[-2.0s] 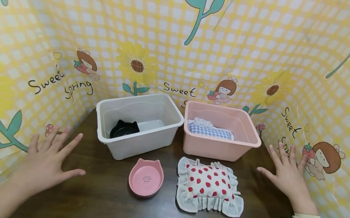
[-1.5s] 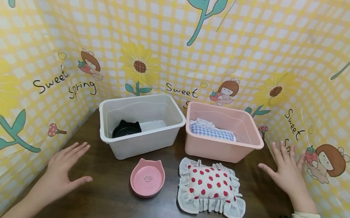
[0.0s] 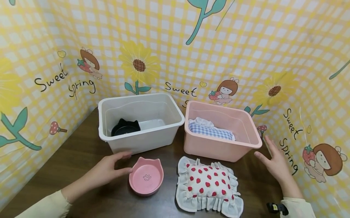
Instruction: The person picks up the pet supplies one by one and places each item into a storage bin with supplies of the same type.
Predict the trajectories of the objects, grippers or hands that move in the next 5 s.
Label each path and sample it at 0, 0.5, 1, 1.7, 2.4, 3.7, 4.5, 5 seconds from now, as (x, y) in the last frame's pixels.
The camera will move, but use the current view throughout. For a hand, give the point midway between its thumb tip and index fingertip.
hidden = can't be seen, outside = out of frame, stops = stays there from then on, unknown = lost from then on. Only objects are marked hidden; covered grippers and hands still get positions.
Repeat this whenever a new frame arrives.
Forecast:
pink cat-shaped pet bowl: (146, 176) (146, 176) (146, 176) (146, 177) (147, 176) (139, 153) (138, 115) (142, 108)
left hand: (128, 160) (135, 159) (138, 159) (137, 159) (138, 159) (137, 132) (137, 99) (143, 93)

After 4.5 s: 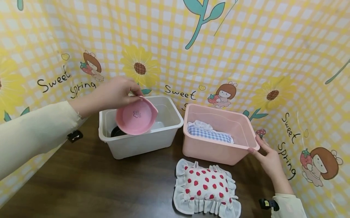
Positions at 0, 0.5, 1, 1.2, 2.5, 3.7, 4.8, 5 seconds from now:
pink cat-shaped pet bowl: (136, 116) (141, 109) (148, 113) (150, 116) (153, 125) (156, 126) stops
left hand: (136, 100) (142, 95) (148, 101) (149, 104) (152, 117) (150, 108) (152, 117) (157, 126)

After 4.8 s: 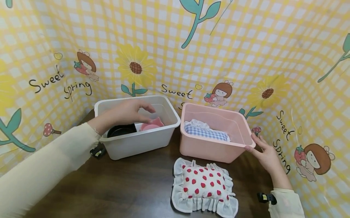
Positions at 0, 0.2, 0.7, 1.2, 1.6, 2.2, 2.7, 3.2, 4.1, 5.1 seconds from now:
strawberry-print ruffled pillow: (205, 186) (205, 186) (205, 186) (205, 186) (205, 185) (206, 185) (203, 184) (198, 178) (211, 142) (221, 115)
left hand: (149, 117) (154, 126) (162, 149) (168, 170) (178, 186) (181, 179) (178, 172) (174, 162) (186, 121) (205, 98)

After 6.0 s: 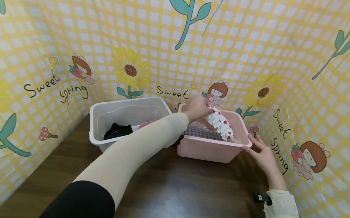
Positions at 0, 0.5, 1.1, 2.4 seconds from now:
strawberry-print ruffled pillow: (220, 124) (213, 129) (204, 132) (204, 132)
left hand: (202, 113) (198, 122) (192, 119) (139, 138)

